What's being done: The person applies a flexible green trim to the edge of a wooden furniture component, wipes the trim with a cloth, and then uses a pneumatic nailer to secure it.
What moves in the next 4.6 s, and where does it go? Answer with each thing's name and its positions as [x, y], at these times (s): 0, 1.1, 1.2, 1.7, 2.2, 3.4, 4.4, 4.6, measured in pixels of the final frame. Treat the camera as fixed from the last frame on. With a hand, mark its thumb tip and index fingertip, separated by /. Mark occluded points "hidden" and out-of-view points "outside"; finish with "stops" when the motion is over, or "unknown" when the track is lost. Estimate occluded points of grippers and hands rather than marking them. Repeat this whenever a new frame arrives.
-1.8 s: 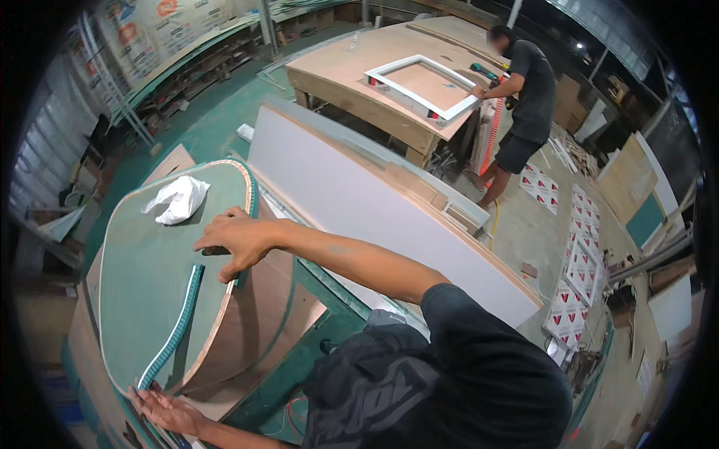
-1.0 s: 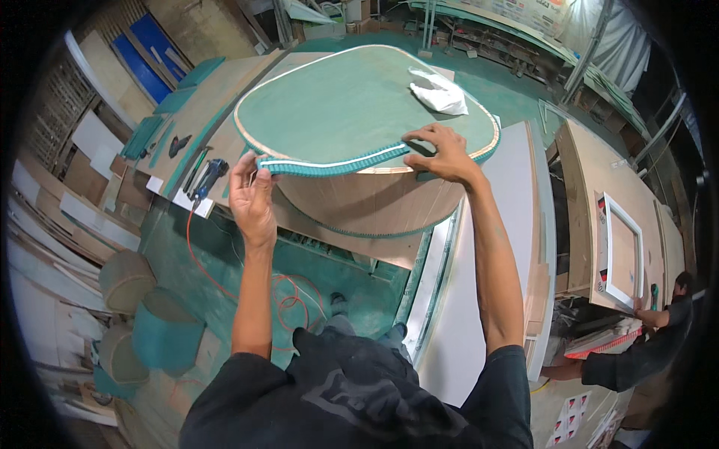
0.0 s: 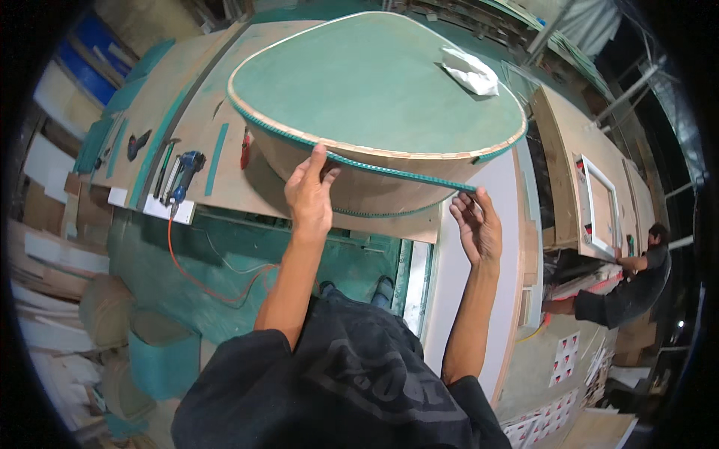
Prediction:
flexible green trim strip: [395, 174] [395, 166] [393, 167] [392, 165] [379, 163] [349, 171] [352, 160] [364, 159]
blue pneumatic nailer: [183, 176] [183, 176] [183, 176] [183, 176] [183, 176] [190, 175] [361, 86] [379, 83]
left hand: [316, 149]/[322, 153] [302, 144]/[302, 146] [300, 145]/[301, 146] [306, 145]/[295, 157] [306, 145]/[310, 152] [192, 189]/[183, 184] [373, 107]/[342, 107] [383, 101]/[353, 100]
right hand: [483, 189]/[470, 191] [465, 156]/[453, 166] [465, 156]/[453, 166] [468, 157]/[460, 167] [444, 167]/[450, 168] [427, 160]/[420, 172] [398, 152]/[381, 170] [398, 153]/[382, 172]

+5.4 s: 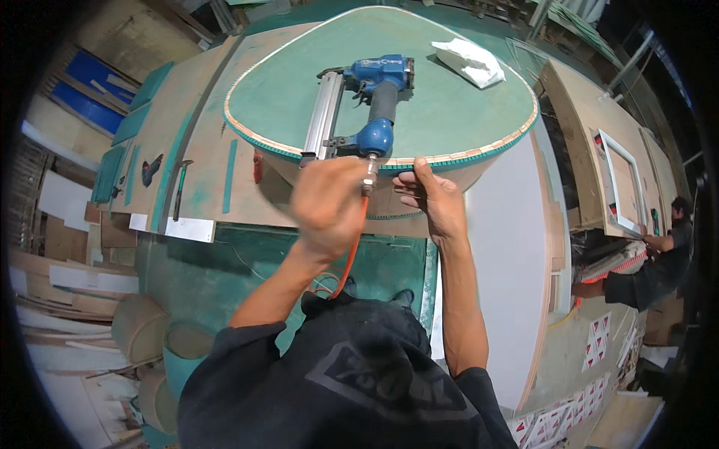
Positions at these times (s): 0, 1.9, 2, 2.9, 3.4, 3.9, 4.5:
flexible green trim strip: [384, 169] [347, 167] [348, 168] [359, 171] stops
blue pneumatic nailer: [365, 101] [516, 258] [514, 257] [449, 232] [448, 236] [430, 241] [433, 243]
left hand: [345, 188]/[362, 168] [392, 157]/[402, 178] [390, 157]/[400, 178] [377, 162]/[383, 189] [406, 175]/[414, 162] stops
right hand: [422, 159]/[403, 176] [514, 254]/[511, 243] [508, 251]/[506, 243] [425, 255]/[431, 247] [426, 260]/[419, 236] [395, 261]/[413, 252] [402, 260]/[420, 246]

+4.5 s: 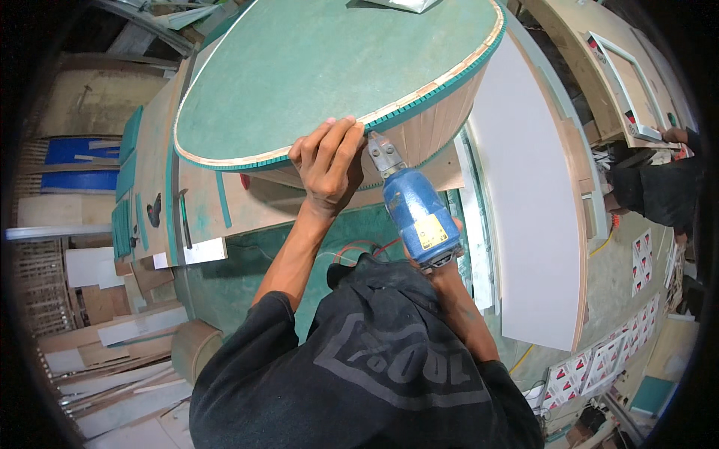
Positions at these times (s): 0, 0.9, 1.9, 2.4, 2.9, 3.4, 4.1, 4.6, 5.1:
flexible green trim strip: [301, 158] [297, 159] [298, 158] [303, 154] [327, 147] [342, 141] [344, 142] [320, 150] [291, 162]
blue pneumatic nailer: [416, 209] [410, 210] [405, 213] [413, 207] [477, 191] [485, 165] [480, 162] [490, 188] [469, 182]
left hand: [358, 138]/[359, 126] [360, 139]/[359, 126] [355, 141]/[354, 129] [354, 138]/[351, 126] [405, 110]/[413, 97] [417, 101]/[426, 88] [421, 99]/[425, 87] [409, 103]/[408, 92] [375, 123]/[365, 112]
right hand: [391, 234]/[408, 213] [392, 229]/[407, 208] [382, 233]/[406, 196] [391, 233]/[412, 208] [468, 194]/[465, 188] [476, 164]/[463, 156] [464, 163]/[455, 164] [487, 179]/[474, 168] [466, 175]/[455, 166]

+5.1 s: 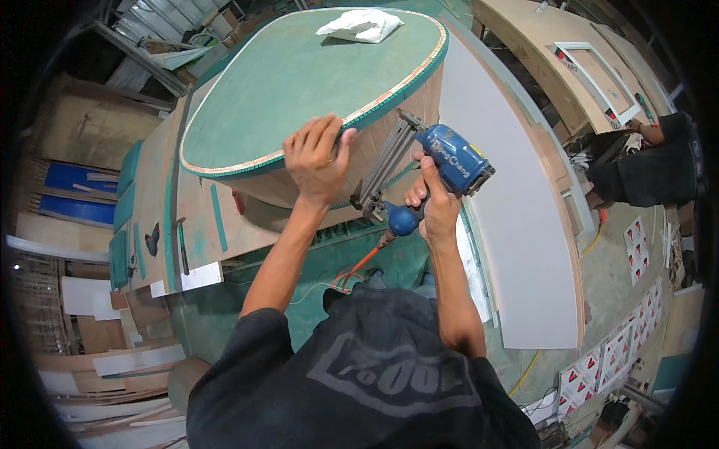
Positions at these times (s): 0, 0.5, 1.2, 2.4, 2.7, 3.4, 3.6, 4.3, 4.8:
flexible green trim strip: [283, 164] [297, 157] [287, 160] [291, 162] [288, 159] [280, 162] [280, 163] [280, 159] [288, 155]
blue pneumatic nailer: [430, 167] [424, 166] [409, 183] [406, 184] [399, 179] [388, 187] [389, 187] [367, 217] [349, 213]
left hand: [349, 130]/[341, 121] [374, 117]/[370, 106] [349, 131]/[344, 117] [360, 131]/[343, 118] [353, 131]/[338, 117] [351, 133]/[329, 127] [352, 133]/[330, 127] [294, 159]/[271, 146] [284, 162]/[274, 151]
right hand: [426, 160]/[417, 157] [411, 160]/[403, 159] [403, 176]/[393, 174] [384, 181]/[380, 184] [384, 177]/[379, 176] [370, 181]/[369, 177] [369, 182]/[369, 179] [347, 224]/[354, 223] [336, 243]/[341, 233]

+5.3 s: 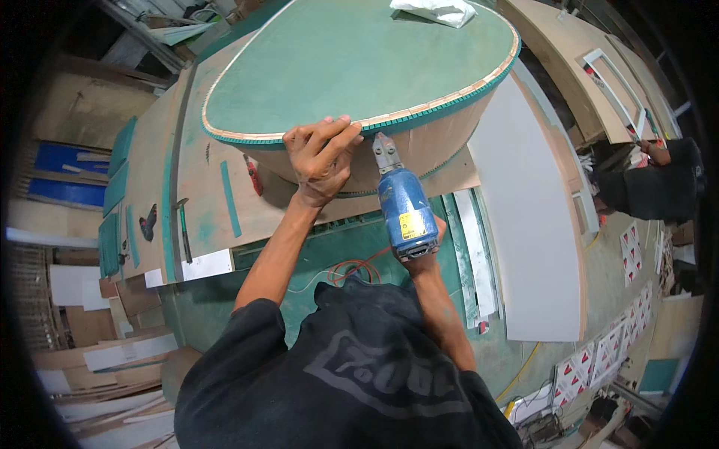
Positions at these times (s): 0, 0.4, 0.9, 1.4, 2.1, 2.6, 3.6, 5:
flexible green trim strip: [359, 134] [361, 136] [359, 140] [355, 134] [355, 133] [314, 121] stops
blue pneumatic nailer: [403, 205] [395, 208] [396, 208] [390, 208] [398, 221] [440, 270] [206, 220] hidden
left hand: [355, 139]/[356, 127] [359, 140]/[357, 129] [367, 142]/[357, 132] [371, 137]/[360, 128] [356, 136]/[353, 128] [366, 187]/[357, 169] [330, 394]/[334, 395] [218, 333]/[218, 337]
right hand: [384, 223]/[396, 206] [380, 224]/[395, 209] [379, 223]/[394, 206] [380, 226]/[392, 215] [387, 226]/[393, 220] [446, 251]/[448, 258] [220, 196]/[225, 194] [248, 245]/[250, 241]

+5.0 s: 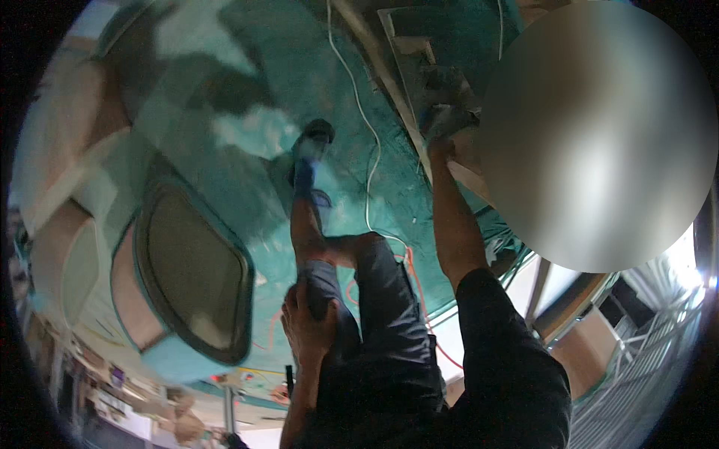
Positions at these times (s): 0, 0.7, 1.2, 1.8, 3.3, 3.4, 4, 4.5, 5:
blue pneumatic nailer: hidden hidden hidden [570, 349] outside outside [515, 440] [510, 445] [508, 447]
silver strip of nails: hidden hidden [412, 363] [477, 410] [563, 375] [563, 375] [563, 375] [556, 320] [543, 388]
left hand: [332, 308]/[298, 287] [318, 271]/[289, 261] [334, 286]/[373, 272] [478, 378]/[474, 373] [521, 429]/[544, 412] [513, 442]/[538, 428] [526, 415]/[527, 406] [546, 310]/[559, 299] [541, 375]/[541, 370]
right hand: [425, 147]/[431, 150] [429, 128]/[438, 120] [421, 309]/[390, 304] [503, 389]/[495, 387] outside/[510, 442] [504, 447]/[509, 440] [511, 436]/[516, 428] [506, 442]/[511, 433] [505, 445]/[508, 435]

